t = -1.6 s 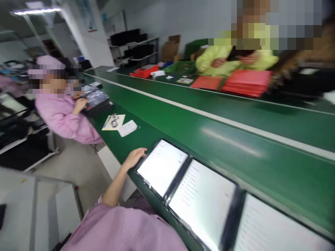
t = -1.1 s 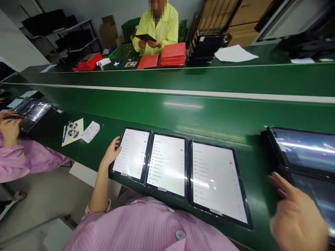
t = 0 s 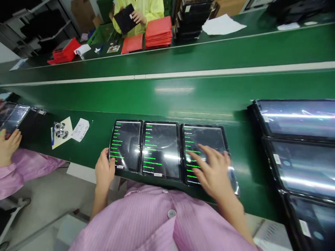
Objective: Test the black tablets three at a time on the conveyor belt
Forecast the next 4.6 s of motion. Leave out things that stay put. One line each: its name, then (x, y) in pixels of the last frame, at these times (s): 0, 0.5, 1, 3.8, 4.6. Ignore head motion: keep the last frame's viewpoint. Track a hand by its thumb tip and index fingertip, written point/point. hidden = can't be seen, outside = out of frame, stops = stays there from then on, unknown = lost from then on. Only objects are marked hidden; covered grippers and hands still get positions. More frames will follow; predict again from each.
left hand: (111, 156)/(108, 148) (115, 158)/(109, 145) (132, 151)/(129, 142) (145, 139)/(146, 122) (127, 136)/(130, 131)
right hand: (193, 165)/(188, 153) (181, 165)/(182, 155) (206, 170)/(209, 161) unknown

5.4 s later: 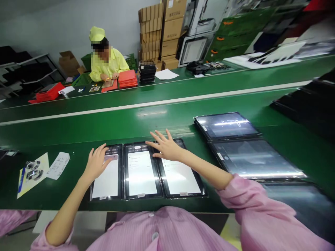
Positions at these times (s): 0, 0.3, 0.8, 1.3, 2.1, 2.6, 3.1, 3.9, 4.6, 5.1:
left hand: (110, 157)/(109, 150) (107, 153)/(106, 153) (120, 144)/(118, 148) (117, 149)/(117, 148) (144, 146)/(144, 142) (145, 146)/(144, 141) (133, 157)/(136, 140) (111, 148)/(114, 141) (114, 168)/(119, 143) (122, 159)/(123, 140)
right hand: (153, 155)/(148, 143) (177, 148)/(175, 141) (176, 136)/(173, 135) (176, 138)/(172, 141) (175, 139)/(173, 141) (176, 140)/(177, 139) (173, 146)/(176, 140) (167, 170)/(163, 160) (193, 173)/(194, 163) (189, 173)/(185, 163)

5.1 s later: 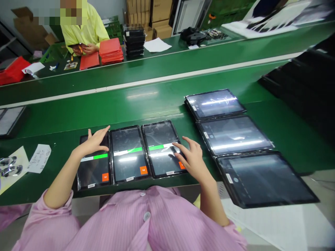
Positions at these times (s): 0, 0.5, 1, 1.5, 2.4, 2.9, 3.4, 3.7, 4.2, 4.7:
left hand: (109, 146)/(109, 126) (106, 146)/(110, 137) (108, 148)/(122, 132) (104, 146)/(107, 136) (105, 149)/(110, 137) (76, 189)/(79, 178) (79, 190)/(87, 170) (78, 190)/(87, 171) (81, 163)/(78, 154) (107, 149)/(108, 143)
right hand: (176, 152)/(172, 144) (181, 132)/(180, 129) (181, 132)/(180, 129) (178, 134)/(177, 131) stops

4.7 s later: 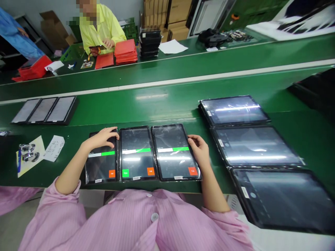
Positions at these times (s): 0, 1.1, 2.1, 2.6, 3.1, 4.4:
left hand: (115, 146)/(117, 141) (115, 142)/(117, 140) (117, 143)/(117, 140) (138, 136)/(138, 126) (144, 141)/(150, 140) (144, 141)/(148, 133)
right hand: (188, 139)/(188, 137) (188, 139)/(188, 138) (188, 140)/(187, 135) (188, 139)/(186, 134) (188, 139)/(186, 134) (186, 169)/(180, 162)

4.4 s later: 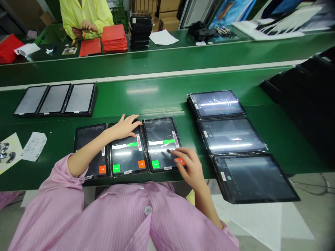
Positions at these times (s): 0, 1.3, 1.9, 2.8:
left hand: (135, 135)/(140, 127) (78, 182)/(75, 176) (105, 128)/(108, 124) (108, 125)/(108, 118)
right hand: (176, 159)/(170, 153) (178, 149)/(174, 143) (175, 125)/(174, 121) (176, 124)/(174, 121)

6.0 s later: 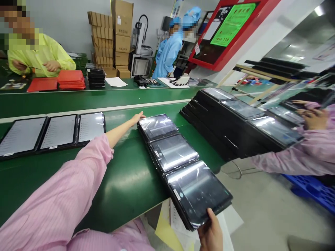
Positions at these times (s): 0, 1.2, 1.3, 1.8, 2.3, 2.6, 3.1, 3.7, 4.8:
row of three black tablets: (59, 132) (66, 141) (67, 148) (79, 184) stops
left hand: (143, 109)/(146, 116) outside/(1, 147) outside/(4, 146) outside (37, 217)/(39, 202) (64, 210)/(61, 196) (30, 221)/(3, 208) (56, 223)/(45, 208) (71, 201)/(58, 189)
right hand: (206, 204)/(199, 198) (104, 155)/(103, 169) (104, 170)/(103, 184) (140, 177)/(139, 184) (127, 165)/(128, 159) (127, 173)/(126, 162) (131, 173)/(131, 159) (114, 188)/(114, 177) (120, 179)/(123, 166)

